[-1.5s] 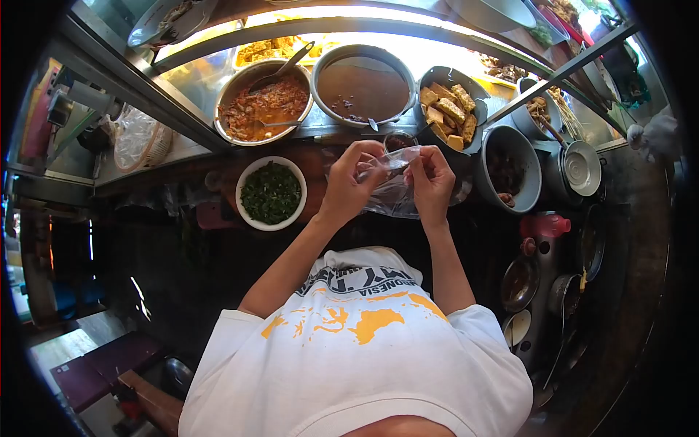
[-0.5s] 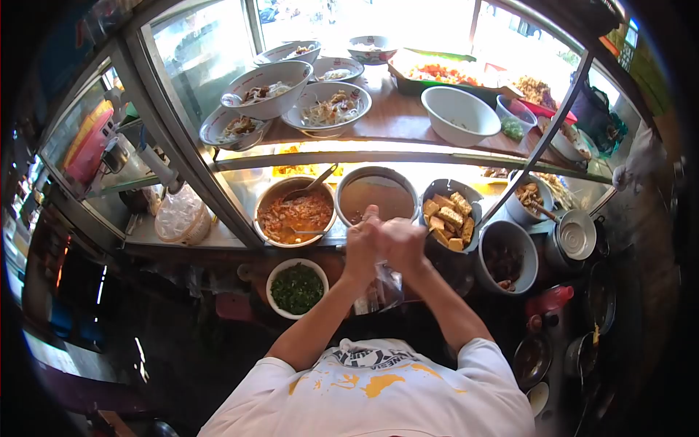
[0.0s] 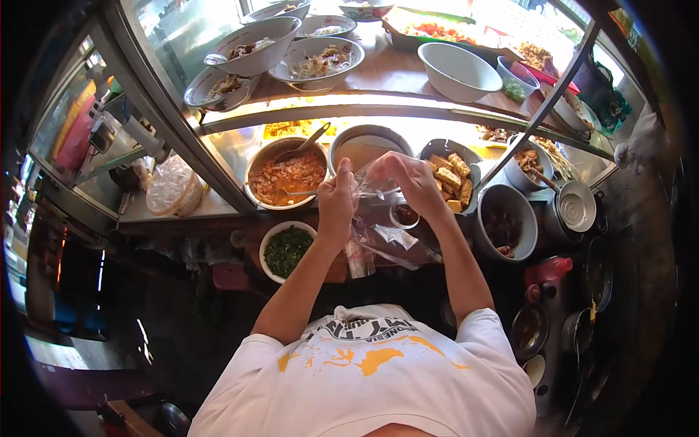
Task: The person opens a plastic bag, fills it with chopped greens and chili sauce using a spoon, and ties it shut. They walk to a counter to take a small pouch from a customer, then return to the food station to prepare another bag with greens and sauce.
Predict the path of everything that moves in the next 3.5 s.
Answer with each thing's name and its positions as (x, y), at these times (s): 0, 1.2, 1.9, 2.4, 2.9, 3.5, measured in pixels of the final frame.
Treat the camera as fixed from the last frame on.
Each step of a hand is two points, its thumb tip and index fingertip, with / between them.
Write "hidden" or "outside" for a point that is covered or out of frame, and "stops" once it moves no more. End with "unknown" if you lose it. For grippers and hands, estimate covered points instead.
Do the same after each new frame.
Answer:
small clear plastic bag: (382, 219) (401, 212) (427, 17) outside outside outside
metal serving spoon: hidden hidden hidden hidden (451, 38) (437, 25)
left hand: (344, 159)/(347, 193) (391, 178)/(383, 163) outside outside outside outside
right hand: (375, 163)/(377, 173) (435, 170)/(435, 163) outside outside (458, 45)/(465, 44) (457, 26)/(448, 24)

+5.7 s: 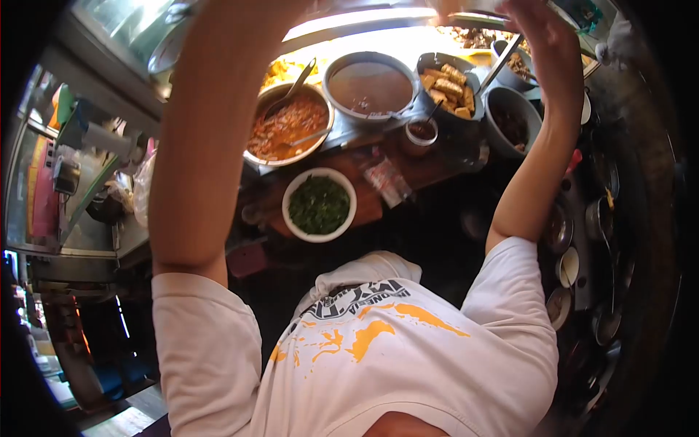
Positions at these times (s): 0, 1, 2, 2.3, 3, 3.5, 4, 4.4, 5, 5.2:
small clear plastic bag: hidden (268, 253) (246, 246) (251, 249) (239, 255) (245, 246) (243, 243) stops
left hand: outside (256, 255)/(263, 236) (246, 244)/(253, 228) (243, 250)/(249, 234) (237, 254)/(240, 238) (237, 246)/(240, 230) (234, 244)/(238, 226) stops
right hand: (505, 29)/(493, 14) (323, 195)/(325, 191) (244, 237)/(246, 231) (254, 243)/(257, 237) (245, 261)/(243, 255) (259, 245)/(258, 240) (345, 223)/(357, 214) (348, 219)/(354, 213) (338, 215)/(341, 208) (338, 216)/(339, 209)

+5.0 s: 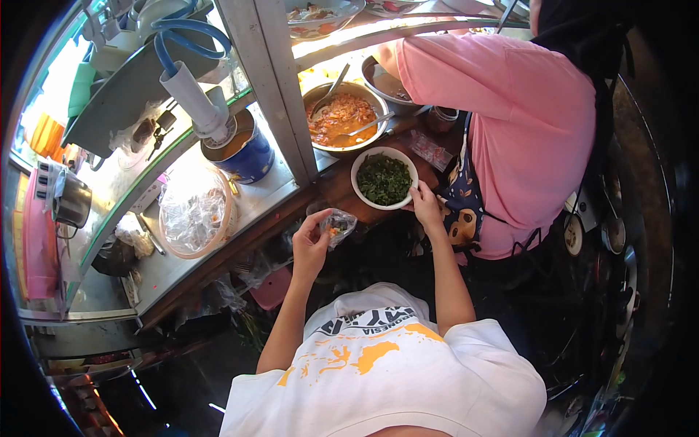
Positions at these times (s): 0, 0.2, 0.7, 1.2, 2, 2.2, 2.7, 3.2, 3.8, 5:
small clear plastic bag: (340, 227) (339, 227) (351, 222) (421, 172) (446, 133) (444, 130) (442, 124) (451, 124) (444, 122) (384, 146)
left hand: (328, 231)/(330, 211) (328, 233)/(330, 212) (334, 227)/(342, 202) (403, 175)/(418, 150) (435, 129)/(445, 116) (434, 129)/(441, 116) (434, 124)/(438, 112) (446, 122)/(451, 111) (438, 118)/(442, 108) (368, 146)/(374, 124)
right hand: (411, 186)/(407, 181) (412, 186)/(407, 182) (423, 189)/(419, 185) (458, 116)/(462, 108) (461, 95)/(458, 98) (465, 96)/(462, 99) (486, 99)/(481, 101) (467, 101)/(464, 103) (492, 100)/(488, 102) (475, 96)/(476, 92)

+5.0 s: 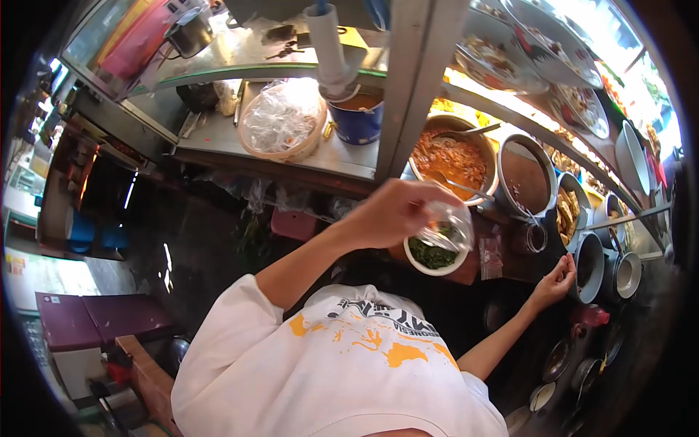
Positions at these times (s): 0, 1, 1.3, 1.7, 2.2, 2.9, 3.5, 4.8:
small clear plastic bag: hidden hidden hidden (505, 268) (540, 277) (531, 288) (518, 290) (528, 303)
pack of clear plastic bags: (490, 255) (490, 255) (490, 252) (498, 252) (492, 238) hidden hidden hidden
left hand: (435, 214)/(457, 202) (288, 100)/(289, 90) (445, 262)/(460, 253) (499, 277)/(512, 260) (491, 252)/(497, 248) (533, 300)/(544, 263) (529, 266)/(526, 266) (569, 230)/(554, 259)
right hand: (564, 255)/(568, 252) (503, 294)/(505, 284) (494, 277)/(497, 270) (504, 272)/(509, 274) (553, 278)/(557, 273) (545, 282)/(537, 284) (533, 296)/(533, 277) (561, 258)/(556, 276)

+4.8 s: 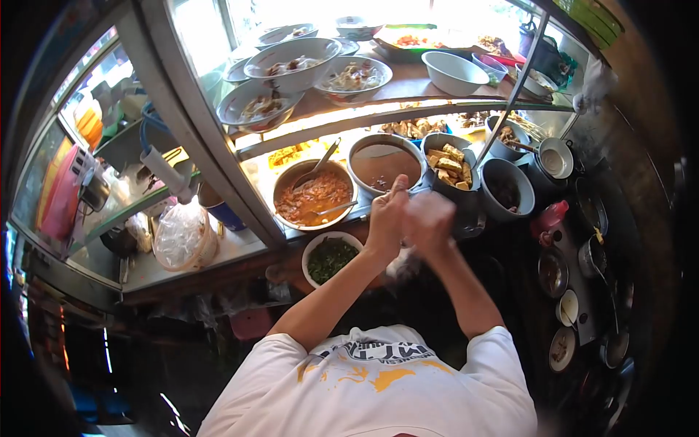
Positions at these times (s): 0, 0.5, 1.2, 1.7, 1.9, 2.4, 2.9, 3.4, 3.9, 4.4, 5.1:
small clear plastic bag: (405, 253) (447, 182) (440, 144) (473, 123) (471, 76) (448, 33) outside (404, 11) (405, 14) (402, 17) (410, 26)
metal serving spoon: hidden hidden hidden hidden hidden hidden hidden (424, 43) (419, 34) (416, 38) (430, 10)
left hand: (398, 173)/(401, 204) (427, 122)/(435, 152) (432, 97)/(425, 104) (455, 67)/(458, 81) (459, 65)/(456, 56) outside/(430, 2) outside outside outside/(403, 6) (399, 5)/(404, 6) (407, 17)/(404, 21)
right hand: (398, 198)/(412, 214) (435, 136)/(442, 143) (447, 116)/(442, 115) (487, 71)/(484, 96) (486, 54)/(483, 52) (460, 10)/(446, 6) outside (429, 43)/(428, 44) (431, 32)/(425, 31) (427, 39)/(418, 39) (452, 6)/(441, 6)

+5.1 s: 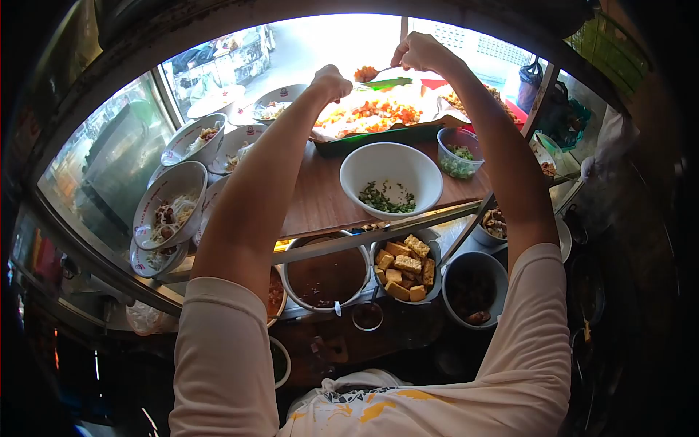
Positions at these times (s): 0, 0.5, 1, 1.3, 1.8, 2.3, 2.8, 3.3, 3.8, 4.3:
small clear plastic bag: (349, 101) (340, 86) (314, 315) (244, 399) (249, 403) (253, 394) (245, 401) (275, 400) (361, 357) (360, 349)
small metal sauce spoon: (373, 301) (373, 301) (373, 301) (373, 301) (373, 301) (373, 301) (373, 301) (373, 301) (378, 305) (383, 311)
metal serving spoon: (376, 72) (382, 95) hidden hidden hidden hidden hidden hidden hidden hidden
left hand: (345, 87)/(342, 93) (338, 62)/(342, 64) (285, 318)/(312, 303) (233, 401)/(245, 389) (239, 407)/(247, 395) (249, 397)/(251, 382) (243, 406)/(242, 390) (267, 408)/(271, 392) (347, 361)/(361, 348) (349, 358)/(360, 344)
right hand: (408, 63)/(394, 64) (408, 89)/(397, 90) (361, 157)/(350, 149) (266, 355)/(259, 352) (261, 356)/(258, 351) (253, 388)/(248, 383) (248, 398)/(244, 394) (349, 336)/(354, 330) (371, 297)/(371, 294) (399, 296)/(394, 297)

